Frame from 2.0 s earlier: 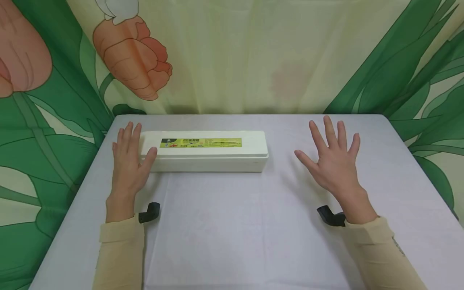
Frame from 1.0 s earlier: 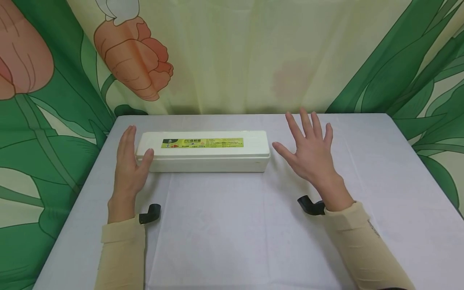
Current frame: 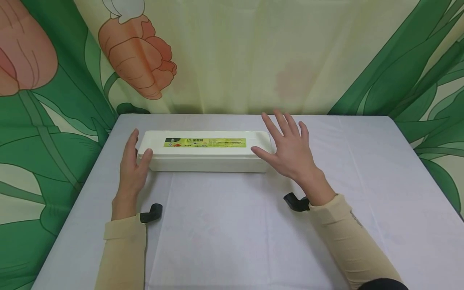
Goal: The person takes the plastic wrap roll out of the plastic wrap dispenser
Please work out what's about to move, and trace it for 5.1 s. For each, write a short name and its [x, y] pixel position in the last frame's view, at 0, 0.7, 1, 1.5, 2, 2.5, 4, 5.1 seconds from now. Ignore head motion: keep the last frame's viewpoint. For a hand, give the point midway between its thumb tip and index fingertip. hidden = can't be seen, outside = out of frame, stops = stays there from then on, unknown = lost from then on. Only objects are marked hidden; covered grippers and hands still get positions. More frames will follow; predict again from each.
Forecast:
white dispenser lid with yellow-green label: [206, 143] [206, 143] [206, 143] [206, 143] [205, 144] [205, 144] [222, 131] [259, 121]
left hand: [144, 138] [147, 141] [150, 142] [151, 144] [151, 144] [151, 144] [159, 144] [163, 145]
right hand: [262, 131] [245, 137] [238, 142] [235, 147] [233, 147] [233, 147] [251, 138] [290, 133]

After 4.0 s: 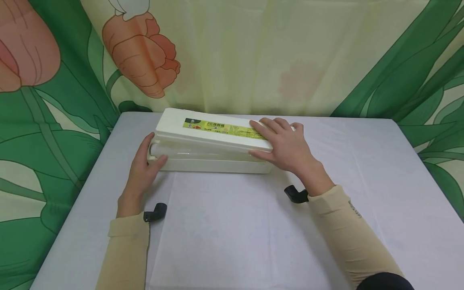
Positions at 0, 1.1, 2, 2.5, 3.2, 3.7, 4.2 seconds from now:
white dispenser lid with yellow-green label: [225, 131] [264, 121] [290, 124] [300, 126] [314, 134] [321, 140] [326, 145]
right hand: [255, 138] [295, 134] [321, 141] [329, 143] [340, 151] [346, 157] [349, 161]

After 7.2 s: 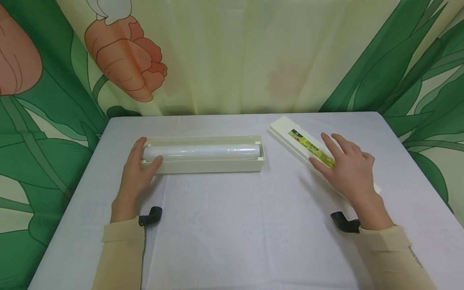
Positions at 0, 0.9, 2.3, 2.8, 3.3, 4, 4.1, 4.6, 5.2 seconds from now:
right hand: [321, 147] [299, 138] [265, 136] [254, 136] [248, 139] [241, 147] [240, 149] [237, 152] [236, 150]

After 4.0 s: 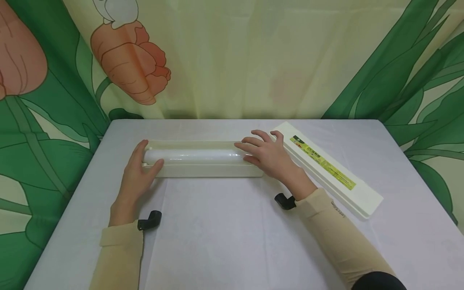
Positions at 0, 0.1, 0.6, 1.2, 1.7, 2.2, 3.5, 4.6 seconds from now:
plastic wrap roll: [203, 155] [203, 155] [204, 156] [204, 154] [204, 153] [205, 155] [212, 149] [218, 136]
right hand: [243, 152] [242, 153] [238, 157] [238, 154] [236, 155] [233, 158] [245, 154] [252, 148]

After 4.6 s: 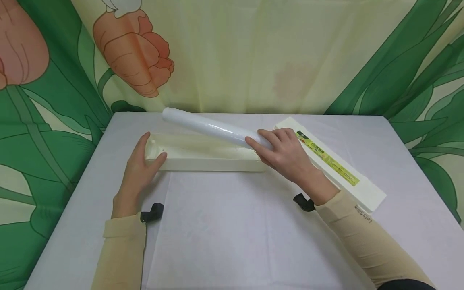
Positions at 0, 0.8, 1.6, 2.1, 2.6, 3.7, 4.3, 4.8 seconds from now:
plastic wrap roll: [222, 130] [234, 129] [250, 126] [263, 127] [274, 129] [290, 137] [296, 144] [295, 151]
right hand: [256, 143] [270, 143] [285, 143] [296, 146] [304, 149] [317, 158] [322, 164] [321, 170]

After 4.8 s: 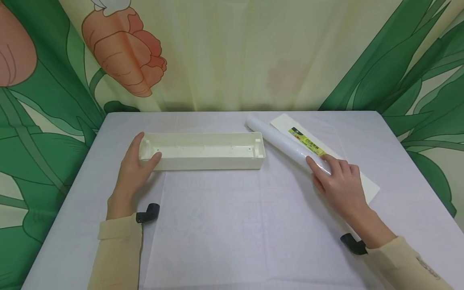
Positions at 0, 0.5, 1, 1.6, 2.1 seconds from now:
plastic wrap roll: [290, 148] [291, 153] [292, 159] stops
right hand: [315, 167] [314, 177] [312, 183] [313, 184] unknown

